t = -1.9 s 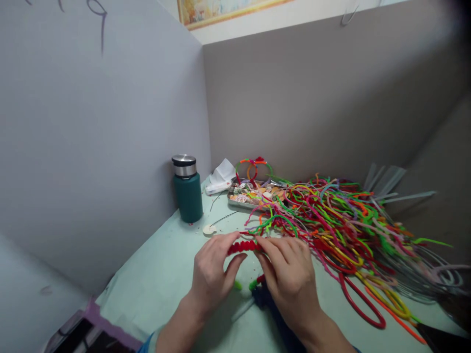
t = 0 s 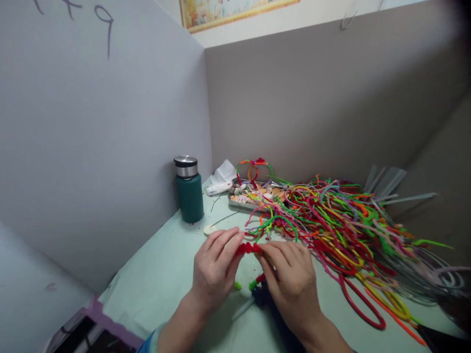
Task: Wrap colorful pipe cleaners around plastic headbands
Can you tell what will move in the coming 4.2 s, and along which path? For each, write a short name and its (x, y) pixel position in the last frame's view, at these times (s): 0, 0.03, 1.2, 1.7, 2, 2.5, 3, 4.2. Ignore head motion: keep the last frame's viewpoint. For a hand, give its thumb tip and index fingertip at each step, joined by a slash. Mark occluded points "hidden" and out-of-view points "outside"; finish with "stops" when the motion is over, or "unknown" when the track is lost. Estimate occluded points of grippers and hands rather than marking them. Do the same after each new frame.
multicolored wrapped headband: (249, 250) (248, 250) (186, 203) (164, 204) (179, 204) (233, 214) (236, 260) (232, 282)
blue hot glue gun: (266, 300) (266, 300) (247, 288) (185, 252) (183, 254) (181, 245) (181, 245) (157, 234)
white round piece with thin stick: (210, 229) (210, 229) (210, 229) (210, 229) (210, 229) (210, 229) (210, 229) (191, 232)
left hand: (237, 253)/(242, 236) (237, 254)/(239, 233) (172, 232)/(175, 235) (150, 235)/(155, 235) (169, 232)/(175, 231) (222, 238)/(228, 246) (199, 265)/(196, 260) (165, 252)/(154, 250)
right hand: (264, 254)/(259, 248) (265, 254)/(260, 248) (252, 313)/(256, 313) (188, 269)/(195, 261) (187, 271)/(198, 265) (248, 258)/(246, 252) (265, 278)/(270, 297) (198, 230)/(199, 235)

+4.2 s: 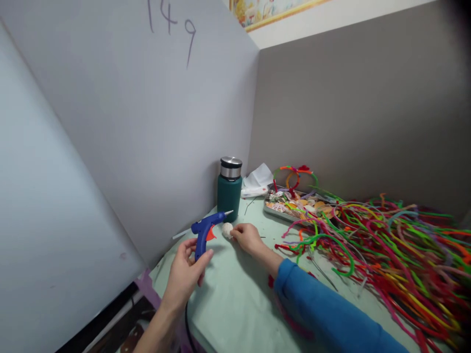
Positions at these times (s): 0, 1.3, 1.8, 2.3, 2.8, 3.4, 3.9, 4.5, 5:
multicolored wrapped headband: (286, 314) (286, 314) (305, 290) (346, 261) (360, 259) (358, 269) (348, 257) (352, 229) (295, 164)
blue hot glue gun: (205, 228) (218, 247) stops
left hand: (212, 248)/(199, 242) (190, 255)/(214, 240) (282, 272)/(275, 271) (322, 263)/(321, 259) (341, 253)/(329, 269) (347, 264)/(339, 280) (321, 260)/(318, 264) (311, 245)/(306, 239) (307, 258)/(309, 253)
right hand: (235, 231)/(235, 236) (352, 300)/(343, 291) (342, 312)/(333, 301) (346, 271)/(338, 262) (353, 264)/(346, 274) (353, 264)/(350, 282) (373, 288)/(359, 281) (379, 257)/(366, 258) (306, 176)/(304, 180)

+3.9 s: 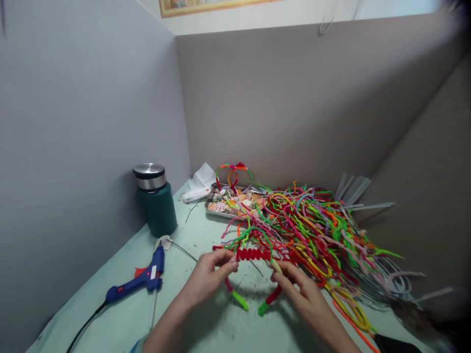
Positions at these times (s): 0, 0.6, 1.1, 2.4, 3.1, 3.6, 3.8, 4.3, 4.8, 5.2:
multicolored wrapped headband: (254, 257) (256, 231) (227, 165) (229, 173) stops
bunch of white plastic headbands: hidden hidden hidden hidden hidden hidden hidden hidden (318, 167) (376, 188)
left hand: (238, 263)/(238, 267) (228, 252)/(228, 244) (230, 263)/(232, 257) (254, 307)/(256, 322) (260, 268)/(263, 266) (252, 270)/(259, 269) (252, 271)/(259, 271) (255, 271)/(261, 273) (255, 274)/(262, 275) (257, 277)/(262, 278)
right hand: (276, 275)/(270, 270) (277, 248)/(273, 249) (237, 175)/(237, 179) (358, 340)/(346, 331) (283, 238)/(281, 241) (283, 219)/(281, 217) (278, 205)/(280, 201) (269, 195)/(271, 189) (339, 160)/(337, 160) (413, 167)/(423, 172)

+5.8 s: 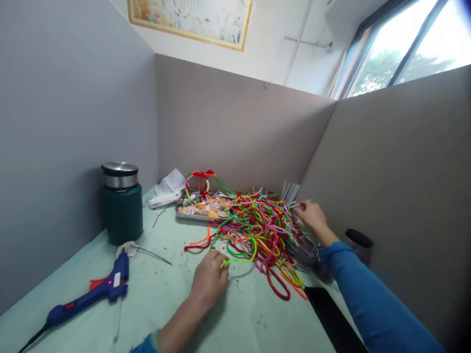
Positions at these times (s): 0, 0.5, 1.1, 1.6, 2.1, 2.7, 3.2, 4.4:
lime green pipe cleaner: (249, 257) (253, 273) (259, 257) (243, 265) (232, 229) (218, 236) (215, 230) (215, 230)
left hand: (224, 264)/(229, 264) (223, 263)/(227, 265) (228, 263)/(232, 265) (240, 274)/(239, 278) (226, 251)/(226, 259) (203, 247)/(200, 243) (211, 250)/(212, 246) (216, 252)/(219, 249)
right hand: (300, 204)/(301, 203) (259, 237)/(257, 239) (266, 231)/(264, 237) (250, 238)/(248, 243) (264, 239)/(259, 242) (291, 269)/(287, 271) (306, 222)/(305, 218) (318, 200)/(314, 203)

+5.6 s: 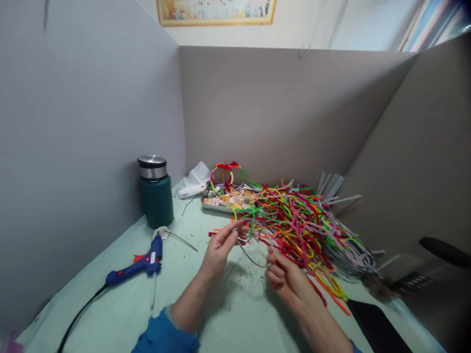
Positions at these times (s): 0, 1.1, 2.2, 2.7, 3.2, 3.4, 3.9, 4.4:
lime green pipe cleaner: (235, 216) (235, 216) (235, 216) (235, 216) (235, 216) (235, 216) (235, 216) (244, 243)
thin white plastic headband: (252, 259) (244, 278) (240, 306) (232, 295) (245, 295) (246, 295) (246, 295) (244, 302)
green pipe cleaner: (252, 218) (251, 217) (245, 272) (239, 288) (261, 268) (265, 264) (263, 239) (260, 273)
left hand: (237, 232)/(244, 221) (243, 241)/(244, 242) (250, 251)/(249, 260) (253, 249)/(245, 257) (252, 247)/(245, 252) (252, 247)/(248, 250) (251, 246)/(247, 253) (255, 255)/(249, 264)
right hand: (273, 248)/(274, 250) (263, 224)/(259, 224) (265, 281)/(265, 290) (261, 318)/(260, 325) (278, 259)/(278, 261) (266, 247)/(264, 249) (276, 222)/(266, 217) (254, 241)/(259, 249)

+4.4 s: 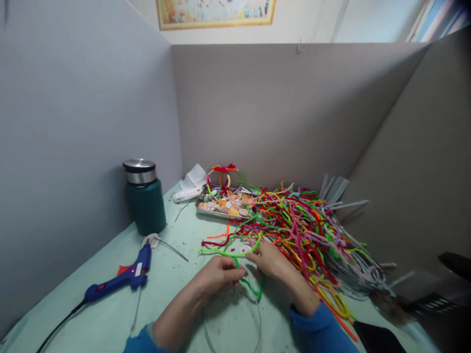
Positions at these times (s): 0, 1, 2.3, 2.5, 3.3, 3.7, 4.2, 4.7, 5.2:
lime green pipe cleaner: (235, 255) (227, 224) hidden hidden hidden hidden hidden hidden hidden
thin white plastic headband: (233, 326) (234, 326) (235, 317) (235, 317) (234, 314) (233, 313) (233, 319) (231, 309) (232, 308)
green pipe cleaner: (254, 289) (268, 297) (277, 350) (280, 345) (283, 311) (282, 326) (273, 339) (273, 320) (278, 287)
left hand: (247, 270)/(241, 279) (247, 268)/(244, 270) (244, 262)/(242, 261) (243, 265)/(244, 259) (242, 263)/(245, 263) (243, 263)/(246, 261) (246, 266)/(247, 265) (242, 256)/(239, 257) (238, 252)/(235, 258)
right hand: (248, 251)/(254, 260) (244, 277)/(242, 278) (243, 268)/(246, 276) (243, 267)/(247, 276) (246, 264)/(250, 272) (246, 263)/(250, 273) (245, 263)/(249, 273) (252, 265)/(248, 262) (252, 259)/(245, 253)

